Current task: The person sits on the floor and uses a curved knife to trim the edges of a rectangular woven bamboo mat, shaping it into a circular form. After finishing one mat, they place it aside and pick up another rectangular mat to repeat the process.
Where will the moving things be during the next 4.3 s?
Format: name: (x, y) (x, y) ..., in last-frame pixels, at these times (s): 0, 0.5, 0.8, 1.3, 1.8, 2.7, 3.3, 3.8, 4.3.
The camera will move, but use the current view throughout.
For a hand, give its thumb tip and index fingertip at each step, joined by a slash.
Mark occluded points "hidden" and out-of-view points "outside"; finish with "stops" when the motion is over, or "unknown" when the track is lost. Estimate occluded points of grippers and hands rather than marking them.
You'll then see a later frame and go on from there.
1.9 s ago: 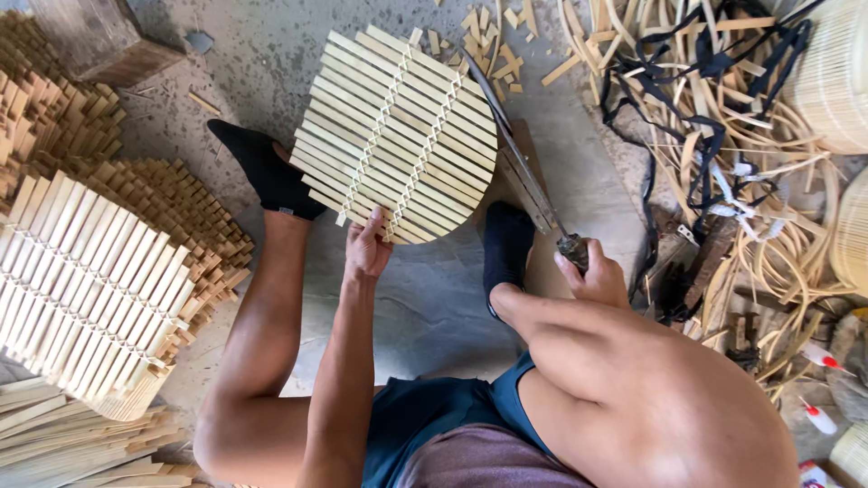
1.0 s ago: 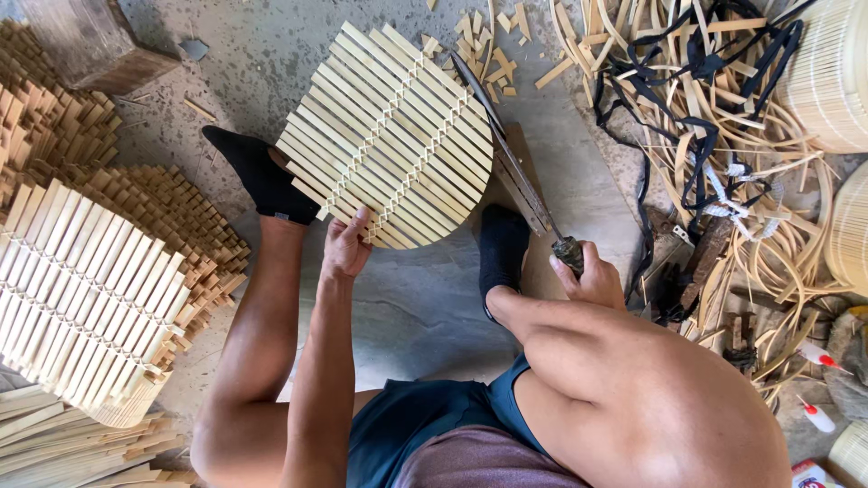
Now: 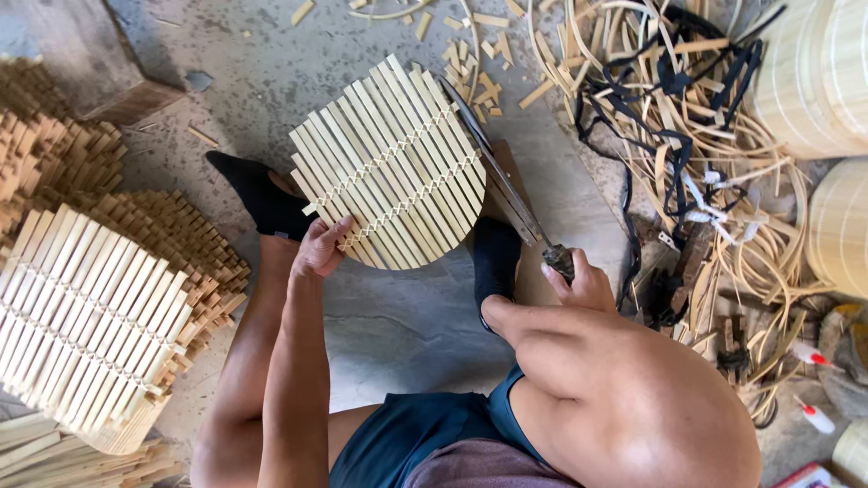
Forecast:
bamboo slat mat with rounded edge: (389, 165) (392, 170) (391, 172) (384, 165) (379, 150) (384, 160) stops
left hand: (345, 221)/(352, 214) (344, 220)/(351, 210) (342, 218)/(349, 209) (331, 205)/(339, 200) (355, 238)/(364, 222) (357, 234)/(360, 225) (357, 236)/(359, 226) (352, 232)/(355, 223) (360, 239)/(368, 229)
right hand: (537, 393)/(533, 371) (536, 383)/(540, 367) (539, 384)/(545, 371) (546, 374)/(561, 373) (524, 364)/(514, 329) (544, 404)/(554, 392) (537, 368)/(547, 367) (536, 358)/(547, 360) (540, 405)/(553, 401)

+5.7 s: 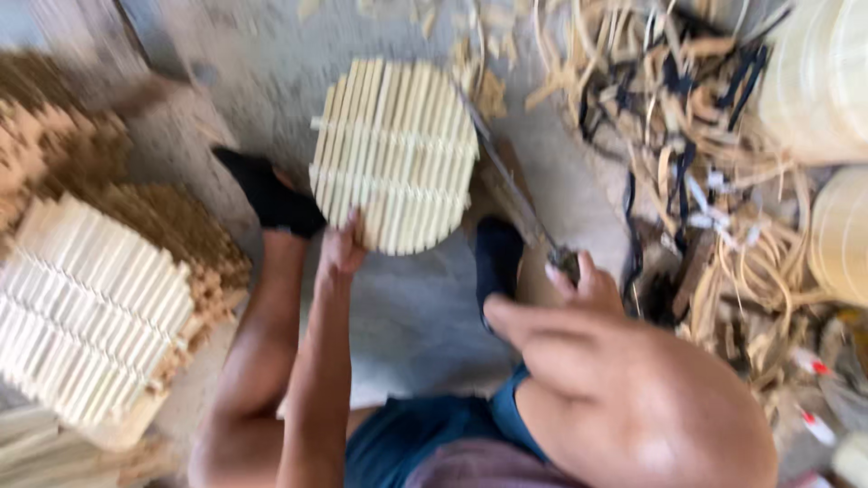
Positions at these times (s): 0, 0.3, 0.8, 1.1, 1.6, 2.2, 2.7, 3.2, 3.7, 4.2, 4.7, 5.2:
long curved cutting knife with wrapped handle: (510, 182) (517, 177) (522, 171) (516, 185) (531, 170) (516, 171) (511, 180) (515, 166) (508, 168) (507, 167) (514, 170) (499, 175)
left hand: (355, 210)/(359, 198) (358, 219)/(360, 205) (345, 205)/(347, 189) (308, 206)/(337, 186) (368, 227)/(370, 213) (349, 213)/(351, 202) (367, 226)/(376, 216) (366, 228)/(372, 223) (368, 236)/(376, 228) (357, 225)/(363, 214) (334, 236)/(336, 226) (403, 227)/(406, 215)
right hand: (547, 379)/(562, 384) (543, 350)/(576, 366) (551, 352)/(576, 360) (548, 378)/(571, 385) (558, 377)/(577, 378) (562, 381)/(577, 379) (546, 398)/(558, 394) (554, 380)/(561, 374) (552, 371)/(556, 362) (549, 369)/(549, 358) (550, 379)/(541, 354) (548, 379)/(542, 358)

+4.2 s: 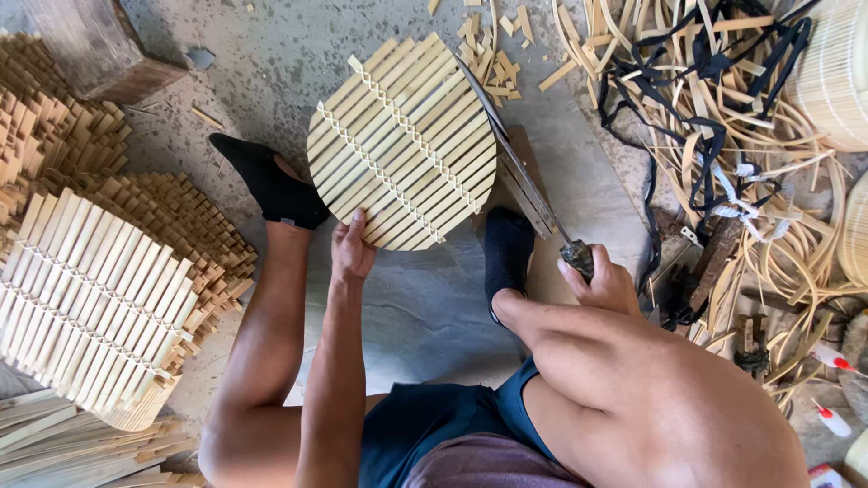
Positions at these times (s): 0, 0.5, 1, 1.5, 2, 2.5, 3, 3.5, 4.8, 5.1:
bamboo slat mat with rounded edge: (401, 144) (400, 135) (409, 141) (403, 150) (406, 148) (403, 146) (392, 142) (377, 133) (400, 145) (399, 148)
long curved cutting knife with wrapped handle: (522, 167) (530, 173) (513, 177) (532, 178) (534, 171) (540, 172) (539, 176) (536, 154) (520, 161) (517, 162)
left hand: (358, 212)/(365, 200) (335, 224)/(336, 212) (407, 214)/(410, 201) (406, 224)/(410, 209) (408, 224)/(416, 211) (405, 225)/(408, 210) (385, 218)/(390, 207) (377, 220)/(376, 204) (384, 218)/(389, 205) (388, 224)/(393, 210)
right hand: (565, 400)/(565, 388) (566, 415)/(556, 387) (563, 411)/(557, 387) (562, 399)/(555, 372) (568, 393)/(563, 368) (576, 385)/(573, 363) (582, 389)/(579, 366) (592, 353)/(587, 322) (570, 395)/(567, 381) (568, 388)/(571, 376)

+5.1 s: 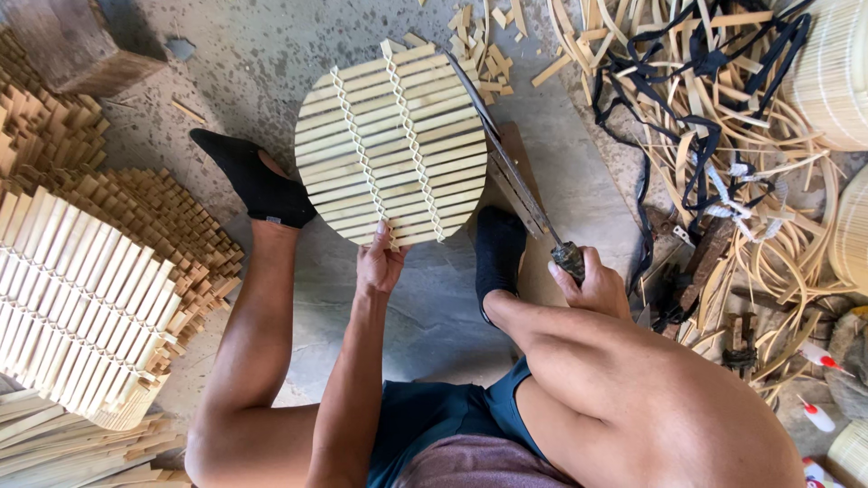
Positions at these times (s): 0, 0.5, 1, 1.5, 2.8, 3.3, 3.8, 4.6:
bamboo slat mat with rounded edge: (391, 146) (393, 147) (392, 147) (384, 144) (397, 154) (389, 146) (403, 184) (395, 142)
long curved cutting knife with wrapped handle: (514, 167) (511, 165) (509, 167) (517, 173) (560, 209) (555, 209) (608, 436) (562, 219)
left hand: (380, 224)/(385, 209) (375, 222)/(382, 208) (376, 223)/(382, 210) (374, 219)/(378, 208) (376, 218)/(387, 212) (366, 212)/(374, 200) (371, 215)/(378, 206) (361, 207)/(367, 196)
right hand: (568, 405)/(572, 392) (559, 369)/(570, 366) (553, 374)/(562, 371) (559, 403)/(561, 386) (568, 461)/(573, 433) (579, 462)/(584, 427) outside outside/(561, 450)

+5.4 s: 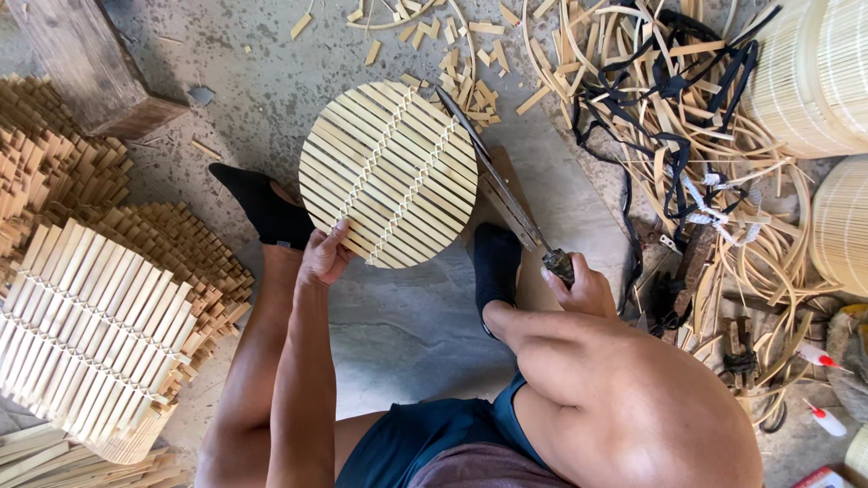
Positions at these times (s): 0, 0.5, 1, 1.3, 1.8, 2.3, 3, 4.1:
bamboo slat mat with rounded edge: (388, 175) (365, 191) outside outside outside stops
rectangular bamboo slat mat: (87, 332) (87, 332) (87, 332) (87, 332) (87, 332) (87, 332) (162, 419) (373, 209)
long curved cutting knife with wrapped handle: (505, 184) (454, 204) (486, 227) (494, 234) (503, 241) stops
left hand: (343, 223)/(352, 211) (325, 217)/(332, 218) (207, 463)/(210, 431) outside outside (197, 468)/(215, 455) outside/(228, 483) (310, 286)/(320, 268)
right hand: (534, 429)/(535, 388) (525, 430)/(525, 386) (332, 456)/(343, 429) (283, 405)/(295, 383) (495, 275)/(514, 257) (238, 322)/(244, 304) (248, 362)/(249, 349) (462, 169)/(459, 158)

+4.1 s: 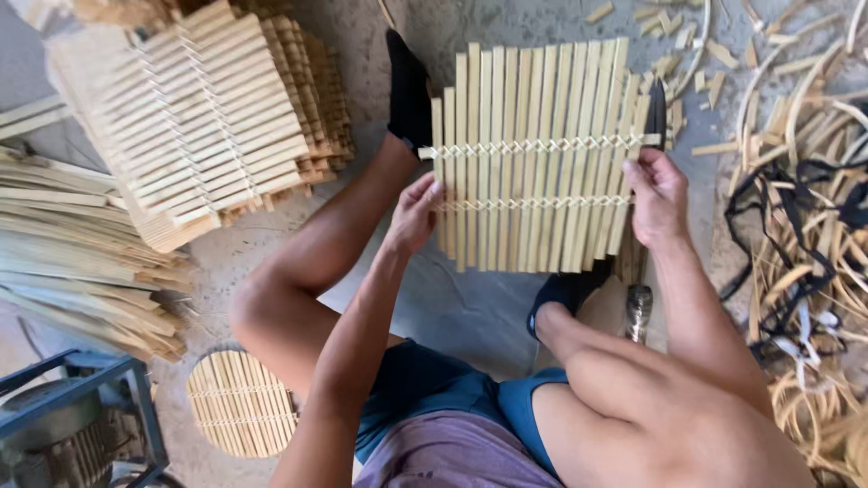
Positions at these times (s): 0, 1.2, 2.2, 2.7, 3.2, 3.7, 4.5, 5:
rectangular bamboo slat mat: (537, 156) (546, 135) (527, 156) (538, 159) (539, 159) (541, 155) (528, 154) (535, 143)
long curved cutting knife with wrapped handle: (646, 224) (646, 224) (780, 242) (798, 261) (792, 244) (784, 238) (824, 263) (791, 233)
left hand: (438, 188)/(451, 178) (400, 178)/(450, 173) (450, 190)/(460, 193) (458, 181)/(466, 185) (460, 184)/(469, 186) (461, 183)/(470, 187) (455, 162)/(462, 162) (455, 156)/(461, 163)
right hand: (626, 168)/(628, 158) (635, 153)/(641, 133) (697, 472)/(718, 471) (700, 472)/(732, 475) (706, 453)/(730, 449) (704, 439)/(719, 440) (724, 457)/(750, 453) (711, 422)/(721, 414)

